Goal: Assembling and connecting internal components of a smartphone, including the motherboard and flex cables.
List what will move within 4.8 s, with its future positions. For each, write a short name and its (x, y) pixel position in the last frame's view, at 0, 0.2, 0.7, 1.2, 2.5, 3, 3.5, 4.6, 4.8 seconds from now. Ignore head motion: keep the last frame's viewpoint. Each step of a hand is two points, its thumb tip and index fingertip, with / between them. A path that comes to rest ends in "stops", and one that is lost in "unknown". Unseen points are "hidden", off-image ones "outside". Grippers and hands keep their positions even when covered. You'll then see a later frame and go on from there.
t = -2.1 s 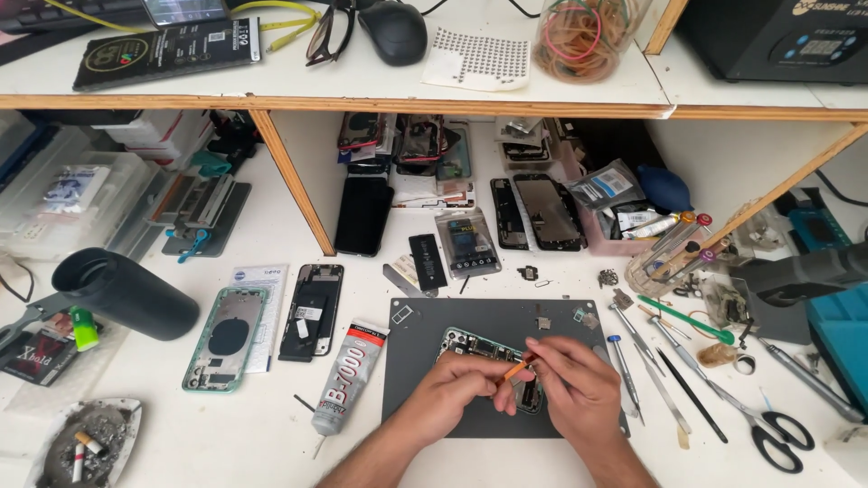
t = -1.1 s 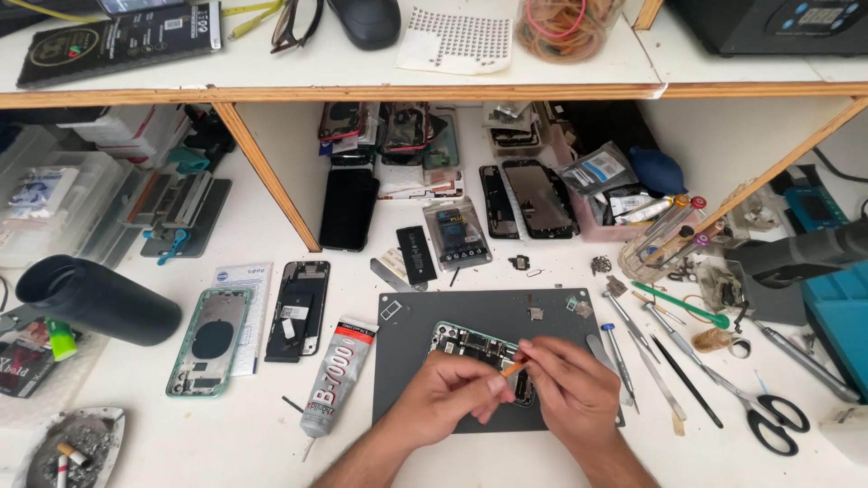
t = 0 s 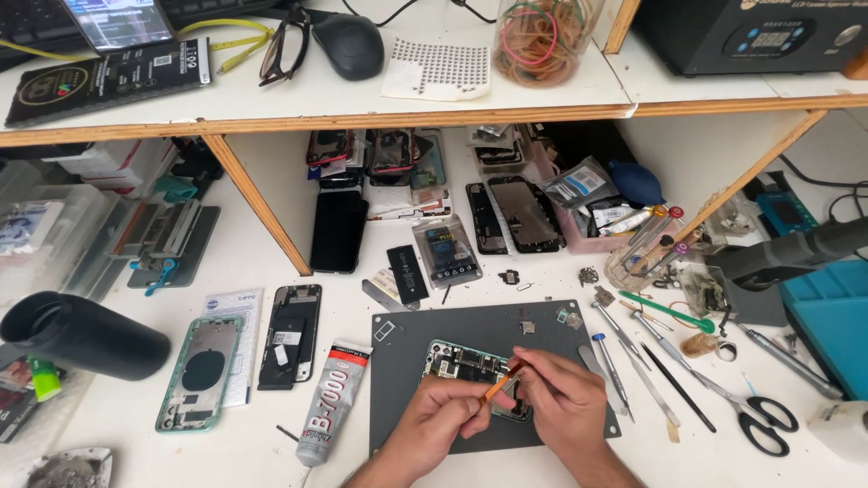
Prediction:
amber tape roll: (499, 385) (499, 388) (502, 389) (511, 386) (477, 358) (482, 361) (506, 391) (488, 400) (485, 400)
left hand: (474, 406)/(511, 406) (472, 408)/(510, 406) (480, 412)/(514, 406) (498, 411)/(523, 404) (496, 398)/(509, 378) (506, 398)/(514, 383) (521, 429)/(501, 405) (503, 418)/(492, 368) (505, 419)/(493, 368)
right hand: (524, 371)/(518, 355) (524, 371)/(518, 356) (524, 369)/(517, 357) (532, 359)/(524, 341) (520, 378)/(540, 382) (515, 400)/(553, 390) (528, 413)/(552, 381) (518, 379)/(509, 362) (508, 392)/(499, 378)

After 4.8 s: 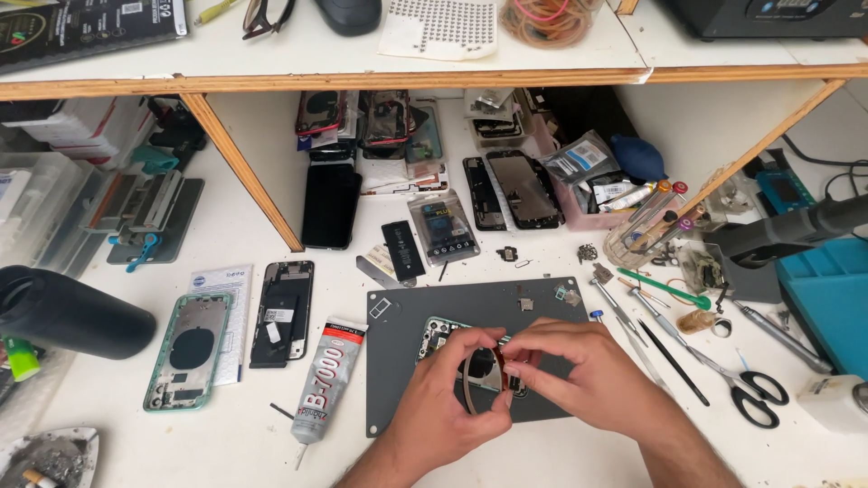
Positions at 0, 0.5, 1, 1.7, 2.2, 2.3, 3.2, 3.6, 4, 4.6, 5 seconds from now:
amber tape roll: (484, 380) (487, 375) (488, 388) (497, 406) (494, 404) (492, 405) (457, 414) (455, 419) (451, 425) stops
black-handled scissors: (734, 380) (734, 380) (734, 380) (734, 380) (734, 380) (736, 370) (752, 371) (567, 407) (532, 421) (518, 423) (521, 433)
left hand: (505, 399)/(493, 347) (500, 392)/(501, 354) (501, 385)/(506, 365) (509, 396)/(519, 363) (501, 394)/(513, 363) (495, 396)/(508, 364) (455, 419)/(465, 392) (459, 422)/(468, 383) (452, 412)/(459, 393) (447, 409)/(455, 399) (441, 409)/(452, 399)
right hand: (509, 371)/(499, 358) (512, 360)/(503, 349) (516, 359)/(513, 350) (525, 357)/(516, 350) (692, 366)/(698, 343) (727, 386)/(735, 375) (757, 406)/(773, 387) (581, 437)/(574, 408) (551, 445)/(549, 418) (539, 459)/(547, 428) (548, 464)/(551, 432)

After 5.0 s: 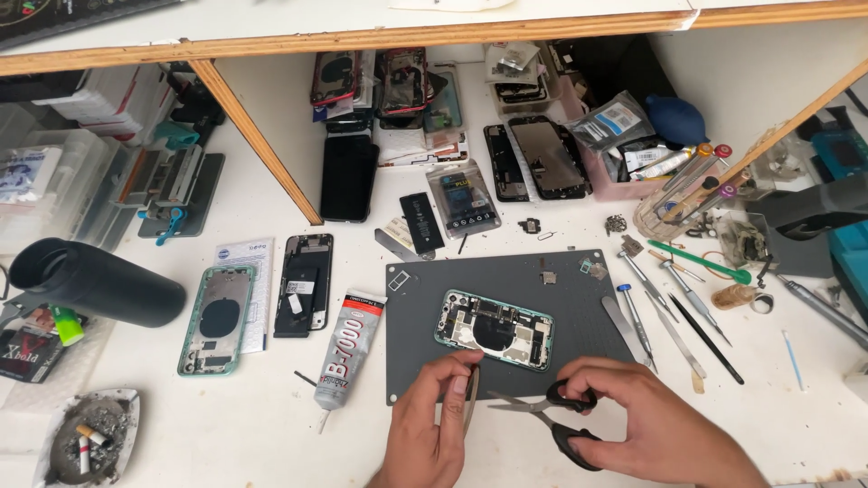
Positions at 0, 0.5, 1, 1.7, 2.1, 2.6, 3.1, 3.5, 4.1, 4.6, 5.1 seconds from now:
amber tape roll: (468, 400) (471, 400) (471, 401) (449, 408) (473, 424) (480, 407) (464, 410) (461, 415) (244, 426) (234, 425) (234, 425)
black-handled scissors: (538, 409) (530, 403) (522, 406) (669, 351) (744, 364) stops
small yellow tape strip: hidden hidden hidden hidden (472, 337) (507, 355) (490, 354) (495, 355) (525, 322) (551, 309) (533, 311)
left hand: (457, 383)/(468, 373) (464, 380)/(479, 377) (470, 381)/(482, 377) (438, 371)/(455, 354) (448, 361)/(471, 335) (489, 400)/(491, 348) (477, 401)/(476, 351) (484, 406)/(459, 348) (283, 397)/(267, 388) (451, 373)/(454, 315) (487, 362)/(475, 288)
right hand: (567, 440)/(571, 408) (554, 442)/(578, 426) (548, 444)/(577, 427) (661, 379)/(678, 359) (756, 369)/(786, 363) (516, 370)/(513, 359) (499, 372)/(492, 364) (506, 364)/(504, 369) (539, 329)/(534, 334) (562, 311)/(557, 307) (541, 312)/(536, 318)

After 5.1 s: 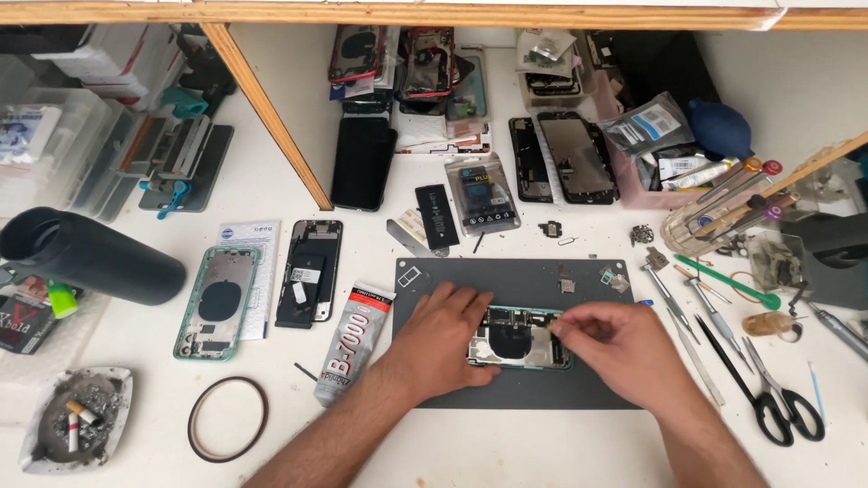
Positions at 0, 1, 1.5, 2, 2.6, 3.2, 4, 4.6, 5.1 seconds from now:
small yellow tape strip: (549, 325) (471, 337) (465, 335) (463, 336) (463, 336) (462, 337) (462, 336) (465, 337) (470, 337)
left hand: (495, 373)/(488, 294) (463, 391)/(440, 390) (463, 392)/(439, 390) (463, 391)/(439, 389) (463, 390)/(437, 391) (462, 390)/(437, 389) (471, 370)/(458, 306) stops
right hand: (557, 327)/(552, 332) (466, 334)/(484, 358) (466, 332)/(480, 358) (463, 334)/(475, 355) (463, 334)/(475, 355) (461, 336)/(477, 353) (483, 365)/(466, 339) (485, 376)/(469, 340) (486, 376)/(474, 341)

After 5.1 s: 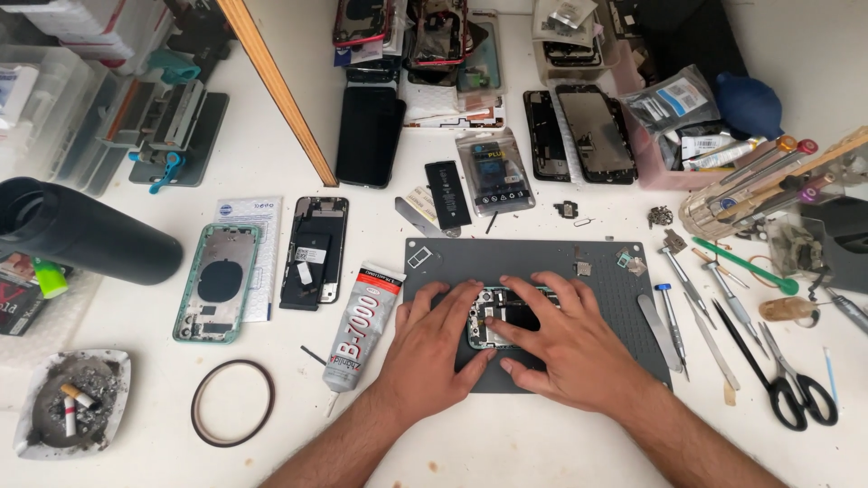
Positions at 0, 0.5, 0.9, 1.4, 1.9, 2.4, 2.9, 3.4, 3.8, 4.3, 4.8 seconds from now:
left hand: (490, 351)/(478, 287) (491, 351)/(477, 287) (486, 351)/(476, 289) (487, 355)/(475, 288) (483, 361)/(476, 292) (475, 345)/(460, 328) (477, 349)/(459, 346) (477, 349)/(463, 347) (476, 349)/(463, 344) (476, 352)/(464, 343) (478, 351)/(469, 333)
right hand: (504, 361)/(492, 325) (501, 347)/(490, 330) (493, 344)/(484, 333) (519, 320)/(513, 292) (520, 339)/(515, 296) (498, 319)/(493, 301) (498, 320)/(490, 313) (497, 324)/(488, 318) (488, 336)/(478, 324) (488, 343)/(477, 325) (510, 333)/(493, 325)

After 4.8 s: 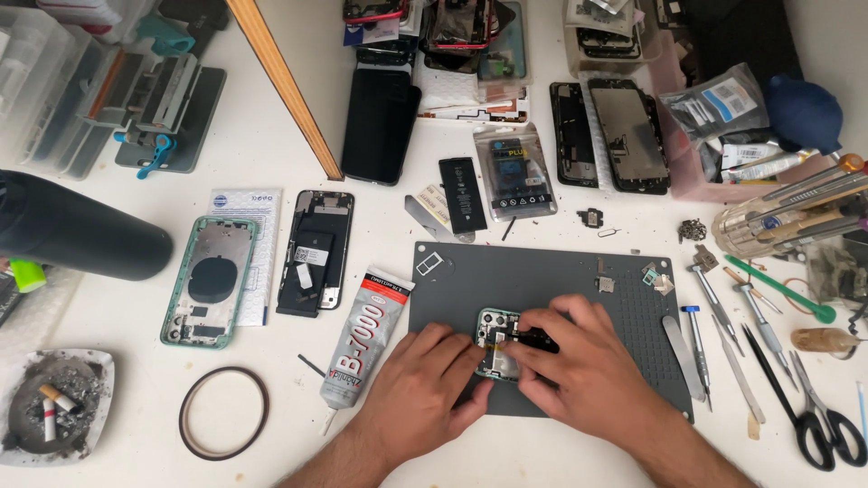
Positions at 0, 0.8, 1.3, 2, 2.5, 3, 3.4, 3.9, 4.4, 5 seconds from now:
open green phone with motherboard: (540, 348) (540, 349) (538, 348) (536, 349) (538, 350) (539, 350) (532, 353) (541, 345) (559, 432) (567, 464)
small yellow tape strip: (495, 351) hidden hidden (492, 349) (495, 349) (498, 348) (499, 351) (517, 327) (557, 367) (578, 414)
left hand: (488, 376)/(479, 356) (483, 378)/(468, 360) (483, 374)/(466, 364) (496, 394)/(486, 347) (503, 397)/(485, 350) (501, 399)/(485, 349) (489, 387)/(483, 332) (489, 371)/(465, 310) (528, 370)/(547, 344) (552, 389)/(574, 378)
right hand: (522, 357)/(505, 347) (499, 366)/(489, 347) (497, 365)/(488, 345) (518, 363)/(498, 349) (523, 368)/(498, 350) (522, 369)/(504, 350) (527, 397)/(534, 306) (530, 386)/(547, 311) (586, 379)/(602, 296) (584, 383)/(566, 362)

